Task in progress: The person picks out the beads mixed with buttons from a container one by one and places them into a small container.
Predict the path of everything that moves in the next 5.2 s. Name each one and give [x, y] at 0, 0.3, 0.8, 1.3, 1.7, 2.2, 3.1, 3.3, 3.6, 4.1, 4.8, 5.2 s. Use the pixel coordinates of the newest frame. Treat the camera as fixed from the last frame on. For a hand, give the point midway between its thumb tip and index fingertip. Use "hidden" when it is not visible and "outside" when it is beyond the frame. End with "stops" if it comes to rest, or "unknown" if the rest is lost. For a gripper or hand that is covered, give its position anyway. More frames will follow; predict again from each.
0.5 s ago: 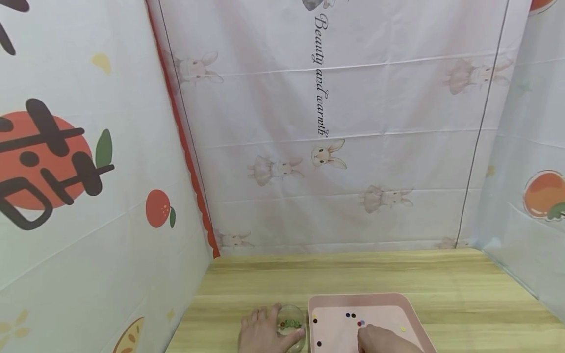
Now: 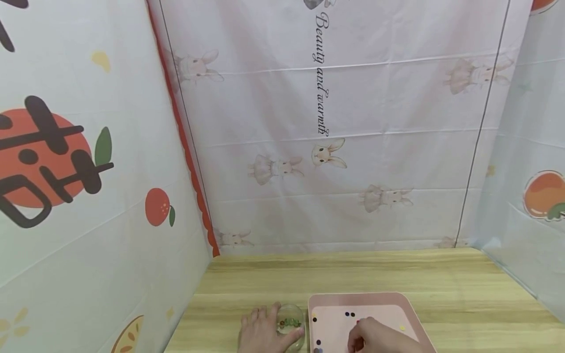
small translucent bead: hidden [344, 339] [334, 320] [324, 309] [315, 305] [301, 302] [294, 305] [294, 306] [294, 307] hidden hidden hidden
right hand: outside [338, 341] [329, 322] [319, 310] [310, 305] [296, 303] [288, 307] [289, 307] [288, 307] [291, 306] [311, 344] [310, 349]

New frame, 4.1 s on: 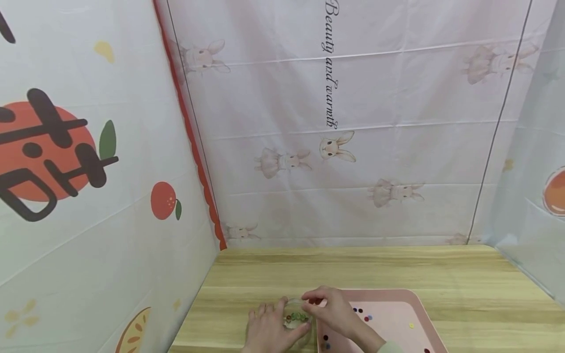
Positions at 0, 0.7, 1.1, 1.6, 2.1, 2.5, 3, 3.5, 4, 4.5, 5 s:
small pale bead: hidden hidden hidden hidden [326, 320] [327, 314] [324, 302] [317, 297] [304, 303] [299, 306] [298, 307]
right hand: [298, 301] [318, 338] [316, 344] [318, 332] [321, 324] [322, 317] [317, 303] [311, 298] [298, 305] [293, 307] [292, 306]

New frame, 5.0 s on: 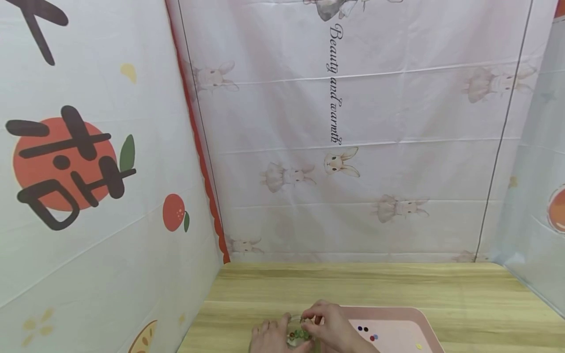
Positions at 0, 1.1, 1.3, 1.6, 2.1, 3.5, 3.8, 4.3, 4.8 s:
small translucent bead: hidden hidden hidden hidden hidden hidden outside [331, 332] [329, 320]
right hand: [297, 321] [304, 323] [311, 328] [323, 339] outside outside outside [327, 335] [325, 318]

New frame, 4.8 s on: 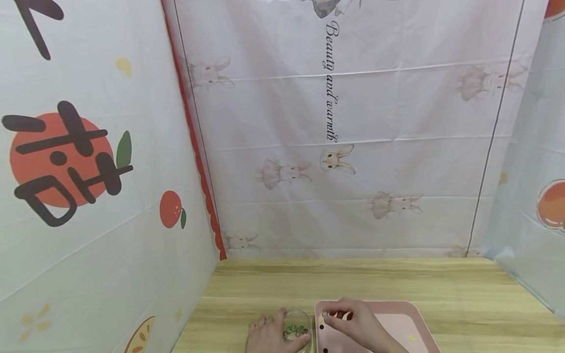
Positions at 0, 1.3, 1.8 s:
small translucent bead: [325, 314] [305, 308] hidden
right hand: [321, 312] [299, 307] unknown

